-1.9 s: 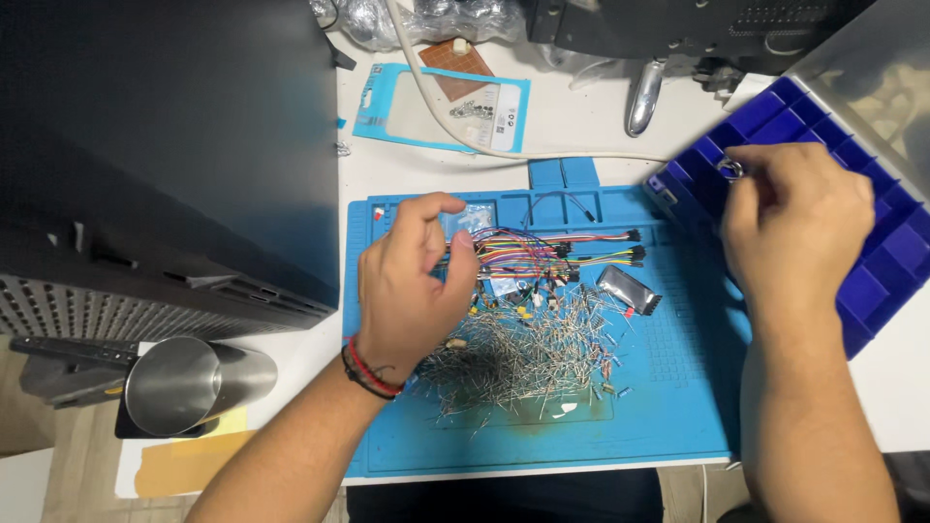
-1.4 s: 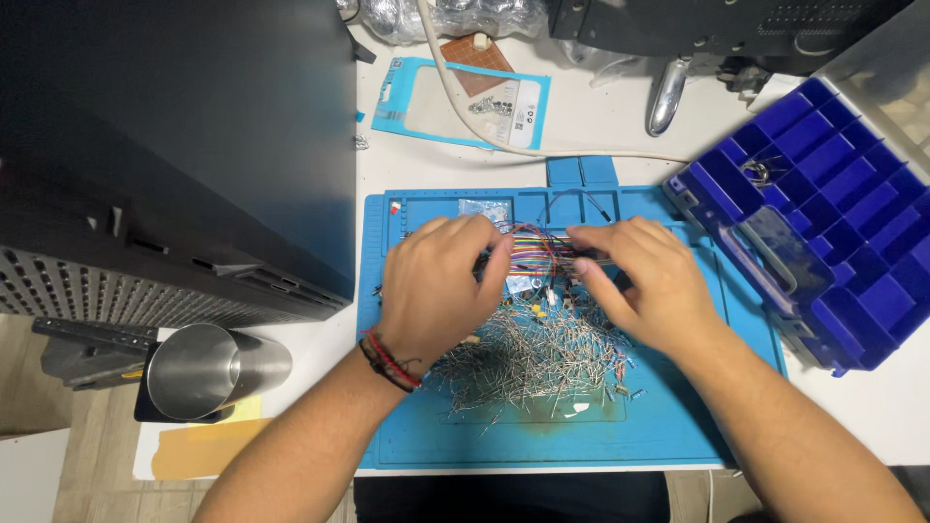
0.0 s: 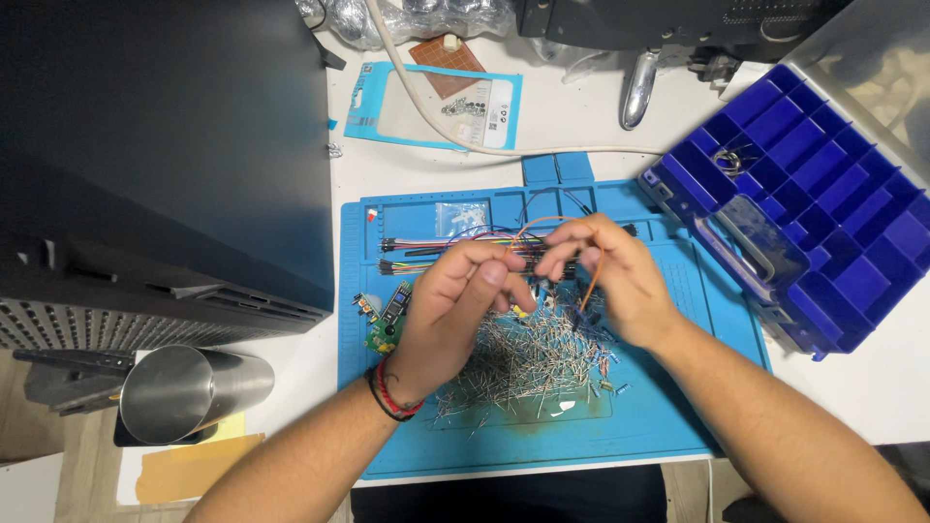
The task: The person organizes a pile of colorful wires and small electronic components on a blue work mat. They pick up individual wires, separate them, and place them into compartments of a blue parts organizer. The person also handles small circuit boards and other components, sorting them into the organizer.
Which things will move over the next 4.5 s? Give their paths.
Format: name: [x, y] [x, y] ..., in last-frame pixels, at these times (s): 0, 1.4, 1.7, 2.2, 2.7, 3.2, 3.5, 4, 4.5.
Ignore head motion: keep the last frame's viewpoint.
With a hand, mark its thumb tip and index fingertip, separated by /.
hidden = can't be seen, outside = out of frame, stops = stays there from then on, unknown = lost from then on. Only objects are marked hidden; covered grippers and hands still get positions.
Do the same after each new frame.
orange jumper wire: [589, 261] [575, 268] [504, 249] [489, 290] [572, 307] [591, 259] [496, 239] [548, 276] [550, 287]
left hand: [496, 263]/[524, 262] [563, 331]/[585, 327] [464, 249]/[483, 230] [434, 217]/[441, 187] [486, 260]/[518, 229] [547, 320]/[571, 321] [498, 256]/[508, 227] [522, 290]/[559, 266] [539, 293]/[564, 280]
right hand: [583, 246]/[546, 243] [584, 218]/[581, 213] [535, 272]/[532, 272] [523, 354]/[517, 345] [604, 342]/[599, 327] [625, 210]/[617, 216] [533, 273]/[536, 276] [563, 283]/[557, 272] [565, 269]/[553, 271]

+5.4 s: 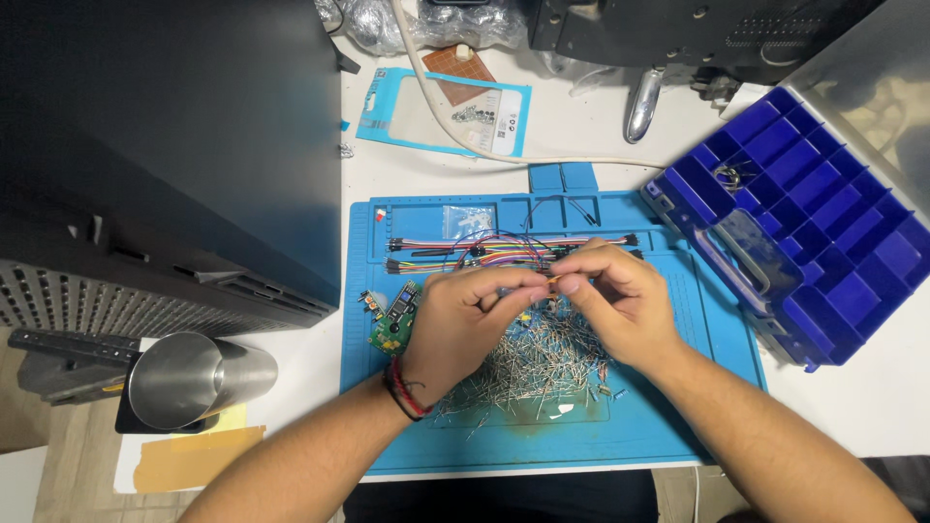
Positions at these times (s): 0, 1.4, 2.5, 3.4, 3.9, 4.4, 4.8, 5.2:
orange jumper wire: [554, 283] [551, 286] [758, 165] [730, 174] stops
left hand: [537, 292]/[542, 278] [536, 284]/[547, 276] [548, 308]/[548, 263] [515, 287]/[517, 264] [472, 253]/[457, 237] [484, 259]/[482, 241] [506, 265]/[507, 243] [507, 257]/[509, 252]
right hand: [563, 276]/[555, 269] [556, 282]/[558, 278] [779, 163]/[777, 152] [782, 203]/[740, 159] [558, 286]/[540, 273] [547, 279]/[538, 278] [550, 288]/[540, 292] [565, 270]/[555, 266]

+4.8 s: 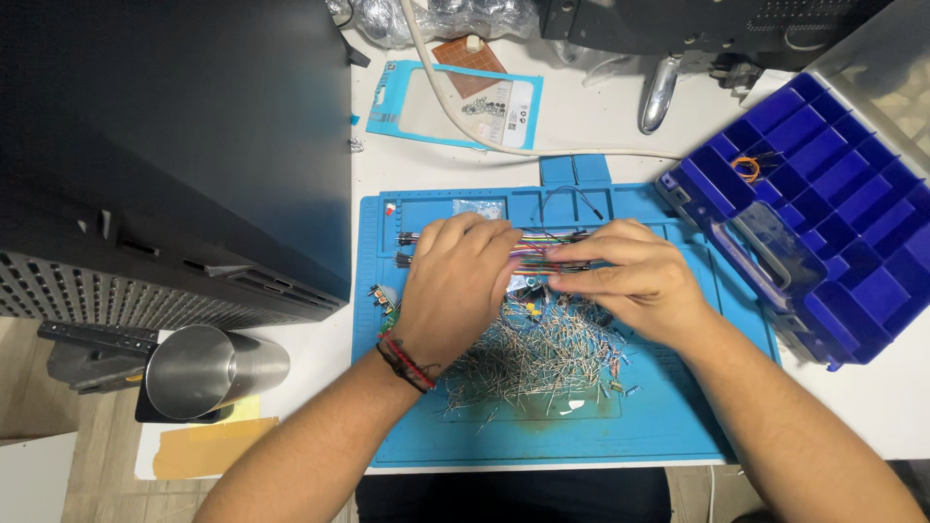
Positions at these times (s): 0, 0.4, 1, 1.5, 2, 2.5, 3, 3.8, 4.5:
red jumper wire: [532, 247] [547, 239] [609, 265] [651, 269] [597, 281] [512, 263] [590, 284] [538, 262] [573, 300]
left hand: [516, 259]/[518, 237] [518, 251]/[519, 246] [576, 327]/[587, 313] [588, 357]/[597, 350] [576, 374]/[600, 367] [451, 211]/[460, 180] [524, 276]/[553, 265] [534, 260]/[546, 236] [568, 307]/[591, 303]
right hand: [562, 282]/[551, 286] [577, 264]/[567, 260] [598, 266]/[594, 237] [684, 204]/[684, 179] [608, 224]/[604, 227] [559, 316]/[555, 319] [658, 306]/[653, 294] [556, 311]/[551, 310] [579, 277]/[567, 285]

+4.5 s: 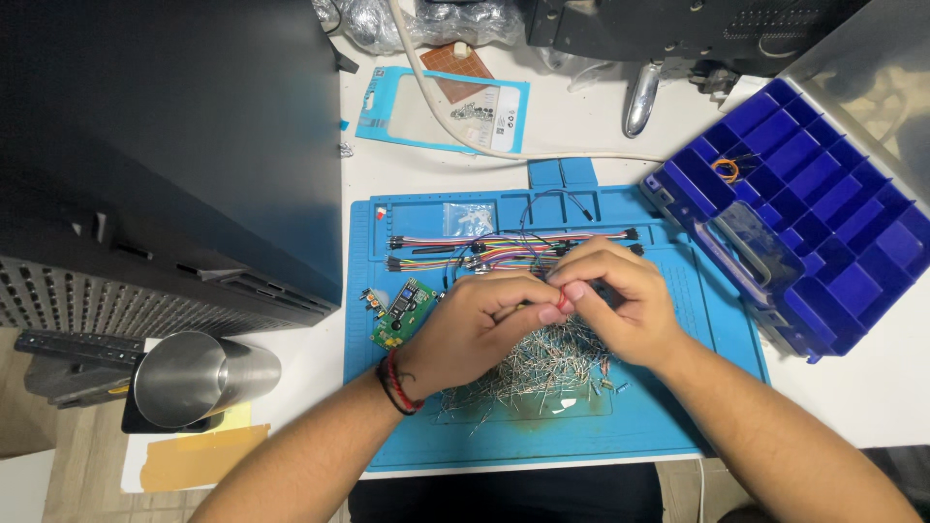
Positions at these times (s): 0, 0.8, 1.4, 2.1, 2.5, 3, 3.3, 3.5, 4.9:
red jumper wire: [562, 301] [555, 293] [554, 302] [558, 289] [554, 289] [550, 286] [549, 281] [549, 282] [687, 175]
left hand: [558, 308]/[580, 303] [557, 300]/[566, 286] [562, 314]/[564, 310] [558, 291]/[560, 279] [544, 285]/[549, 280] [541, 283]/[544, 276] [539, 281]/[541, 276] [537, 280]/[537, 273] [549, 297]/[544, 250]
right hand: [568, 278]/[556, 286] [567, 274]/[558, 292] [562, 287]/[549, 296] [570, 277]/[560, 284] [565, 281]/[553, 285] [557, 280]/[554, 275] [562, 282]/[557, 268] [550, 306]/[557, 270] [711, 175]/[704, 175]

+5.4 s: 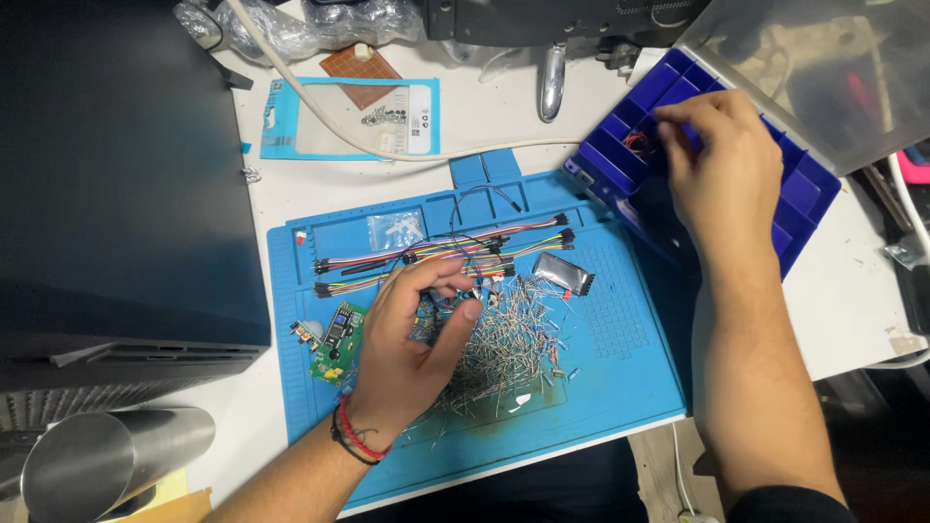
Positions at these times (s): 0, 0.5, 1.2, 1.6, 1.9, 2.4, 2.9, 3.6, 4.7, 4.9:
dark blue jumper wires: [480, 187] [480, 187] [480, 187] [480, 187] [480, 187] [480, 187] [478, 207] [474, 238] [459, 271] [463, 272]
left hand: [473, 307]/[460, 265] [469, 304]/[458, 266] [449, 291]/[438, 256] [353, 247]/[325, 219] [335, 232]/[322, 215] [417, 274]/[394, 254] [423, 273]/[414, 275] [427, 268]/[428, 255] [461, 305]/[446, 270] [449, 287]/[442, 278]
right hand: [666, 130]/[654, 118] [655, 180]/[633, 144] [639, 176]/[647, 123] [639, 158]/[669, 107] [661, 145]/[680, 103] [503, 258]/[489, 216] [497, 241]/[463, 211] [501, 218]/[489, 223] [463, 267]/[457, 264] [472, 269]/[463, 262]

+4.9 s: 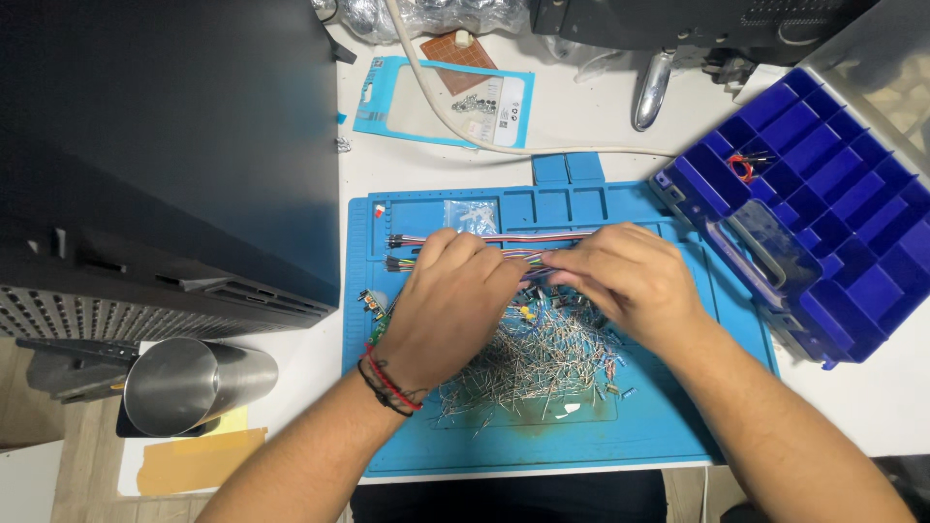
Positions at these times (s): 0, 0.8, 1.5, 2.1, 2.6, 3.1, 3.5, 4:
dark blue jumper wires: [535, 269] [539, 271] [544, 261] [541, 282] [547, 289] [545, 300] [516, 314] [516, 314]
left hand: [520, 282]/[515, 271] [507, 273]/[497, 283] [515, 270]/[518, 292] [522, 293]/[502, 300] [458, 299]/[476, 307] [498, 304]/[481, 323] [480, 241]/[475, 241] [475, 227]/[473, 229]
right hand: [549, 267]/[541, 259] [566, 271]/[550, 259] [577, 260]/[544, 253] [559, 296]/[582, 301] [607, 302]/[590, 299] [587, 294]/[596, 282] [572, 247]/[573, 228] [581, 229]/[587, 228]

